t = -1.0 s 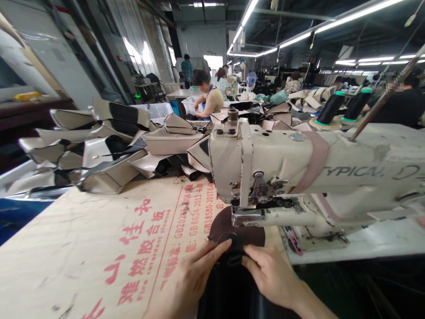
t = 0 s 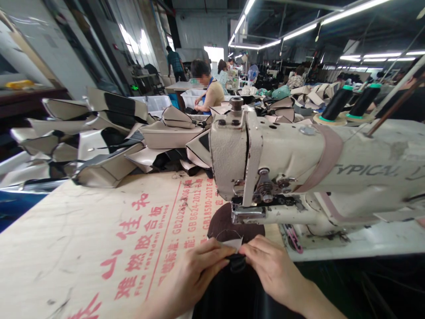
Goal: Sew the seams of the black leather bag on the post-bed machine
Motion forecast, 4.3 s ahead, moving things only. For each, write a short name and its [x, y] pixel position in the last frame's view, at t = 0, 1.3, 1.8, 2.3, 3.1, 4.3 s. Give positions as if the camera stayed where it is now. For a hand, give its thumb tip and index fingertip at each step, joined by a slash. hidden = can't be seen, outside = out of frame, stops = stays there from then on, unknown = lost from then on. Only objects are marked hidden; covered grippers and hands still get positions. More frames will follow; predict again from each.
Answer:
black leather bag: [234, 289] [225, 299] [212, 250] [210, 267] [182, 256] [181, 260]
left hand: [226, 262]/[240, 253] [202, 249]/[206, 257] unknown
right hand: [249, 258]/[238, 259] [239, 256]/[231, 262] [234, 220]/[228, 226] [233, 218]/[229, 223] stops

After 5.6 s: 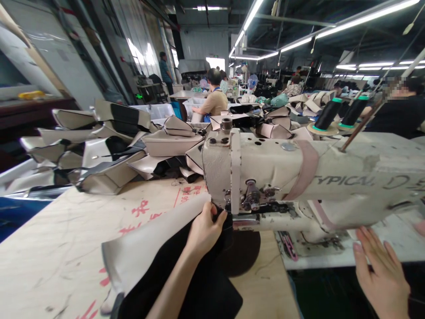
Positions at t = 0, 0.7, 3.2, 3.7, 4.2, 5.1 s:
black leather bag: [176, 266] [177, 259] [168, 288] [181, 304] [157, 300] outside
left hand: [224, 212]/[220, 207] [222, 208]/[218, 206] [169, 283]/[164, 277] [184, 276]/[182, 268] unknown
right hand: [355, 250]/[360, 234] [366, 239]/[373, 220] unknown

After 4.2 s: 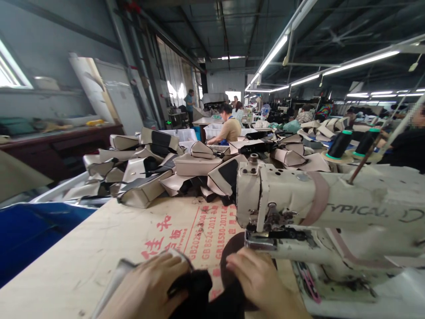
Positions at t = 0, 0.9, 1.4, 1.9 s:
black leather bag: [196, 297] outside outside outside
right hand: [229, 269]/[225, 266] outside/[199, 283] [241, 316]/[206, 306] [254, 290]/[249, 307]

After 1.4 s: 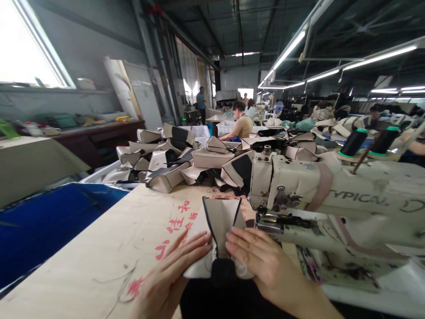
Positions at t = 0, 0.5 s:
black leather bag: [222, 276] [251, 280]
left hand: [193, 268]/[211, 250] [233, 242]/[228, 261]
right hand: [252, 260]/[227, 250] [262, 246]/[258, 258]

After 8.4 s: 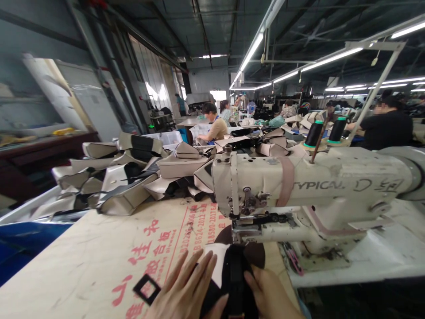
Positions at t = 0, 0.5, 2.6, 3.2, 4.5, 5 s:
black leather bag: [222, 285] [224, 284] outside outside [232, 307] [223, 317]
left hand: [212, 296]/[218, 258] [215, 271]/[218, 247] [226, 274]/[229, 289] outside/[241, 299] [234, 266]/[231, 285] [232, 268]/[226, 284]
right hand: [245, 271]/[241, 281] [239, 255]/[233, 242] outside [253, 307]/[239, 311] [244, 283]/[243, 289] [242, 279]/[235, 276]

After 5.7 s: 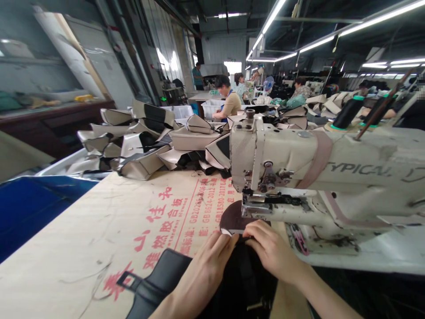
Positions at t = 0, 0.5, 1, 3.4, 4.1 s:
black leather bag: [229, 284] [229, 280] [226, 291] [191, 220] [196, 213]
left hand: [229, 254]/[244, 240] [230, 243]/[242, 242] [236, 237]/[243, 240] [240, 209]/[232, 205] [233, 199]/[235, 199]
right hand: [249, 241]/[245, 242] [248, 239]/[241, 239] [246, 240]/[242, 240] [243, 208]/[236, 213] [242, 209]/[233, 211]

